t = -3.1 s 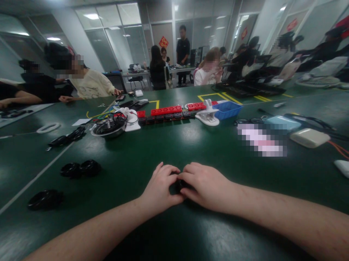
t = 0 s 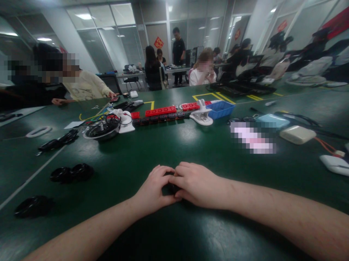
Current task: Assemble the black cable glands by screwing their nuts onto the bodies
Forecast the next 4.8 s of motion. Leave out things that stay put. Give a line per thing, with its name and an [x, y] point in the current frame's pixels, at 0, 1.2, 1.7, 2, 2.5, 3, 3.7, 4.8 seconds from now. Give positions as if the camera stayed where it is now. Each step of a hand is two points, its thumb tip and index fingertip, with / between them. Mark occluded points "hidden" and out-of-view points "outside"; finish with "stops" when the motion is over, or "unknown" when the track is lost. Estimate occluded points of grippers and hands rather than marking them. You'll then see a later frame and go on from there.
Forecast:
right hand: [177, 194]/[173, 185] [172, 195]/[171, 187] [172, 193]/[176, 192] [171, 185]/[177, 179] [168, 196]/[175, 176] [168, 197]/[174, 179] [176, 191]/[173, 184] [179, 191]/[169, 181]

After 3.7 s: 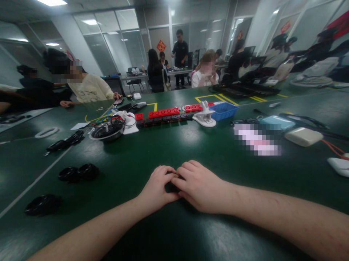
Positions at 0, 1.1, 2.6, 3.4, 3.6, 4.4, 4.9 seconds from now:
right hand: [180, 192]/[177, 185] [183, 192]/[173, 182] [181, 190]/[177, 185] [179, 194]/[176, 194] [179, 195]/[184, 198] [173, 200]/[178, 178] [176, 195]/[178, 179]

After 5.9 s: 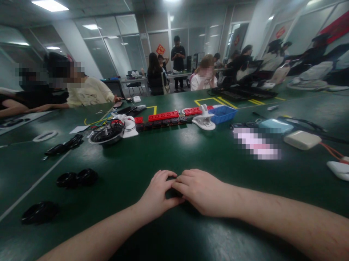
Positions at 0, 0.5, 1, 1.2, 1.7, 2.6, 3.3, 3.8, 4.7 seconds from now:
right hand: [185, 198]/[176, 192] [184, 195]/[174, 187] [179, 197]/[174, 189] [180, 195]/[174, 183] [183, 197]/[175, 183] [179, 199]/[181, 204] [179, 191]/[187, 188] [178, 200]/[181, 188] [184, 196]/[178, 184]

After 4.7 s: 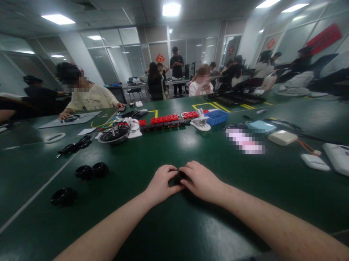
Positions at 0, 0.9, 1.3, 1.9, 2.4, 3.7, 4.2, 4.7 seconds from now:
right hand: [183, 180]/[179, 172] [183, 182]/[178, 174] [183, 181]/[178, 174] [181, 178]/[175, 175] [180, 180]/[176, 184] [179, 181]/[182, 173] [181, 179]/[180, 174] [181, 180]/[178, 171]

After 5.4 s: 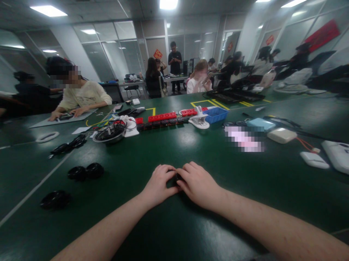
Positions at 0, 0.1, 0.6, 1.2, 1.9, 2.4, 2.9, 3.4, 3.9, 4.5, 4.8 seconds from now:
right hand: [179, 181]/[177, 175] [180, 181]/[178, 175] [179, 181]/[177, 176] [178, 182]/[176, 177] [176, 186]/[172, 184] [179, 184]/[179, 187] [180, 178]/[181, 182] [178, 176]/[181, 179] [175, 182]/[183, 173] [172, 190]/[180, 175] [173, 192]/[176, 173]

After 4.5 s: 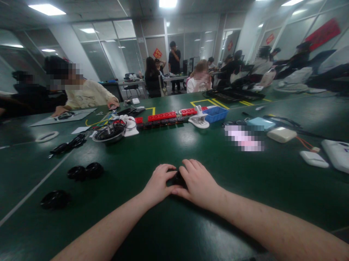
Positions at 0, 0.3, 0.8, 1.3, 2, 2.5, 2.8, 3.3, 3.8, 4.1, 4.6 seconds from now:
right hand: [172, 189]/[180, 174] [173, 191]/[176, 173] [178, 186]/[173, 177] [181, 185]/[172, 177] [180, 183]/[175, 177] [181, 182]/[176, 177] [180, 182]/[176, 177] [179, 180]/[174, 176] [179, 181]/[174, 177] [179, 182]/[173, 177] [178, 184]/[179, 188]

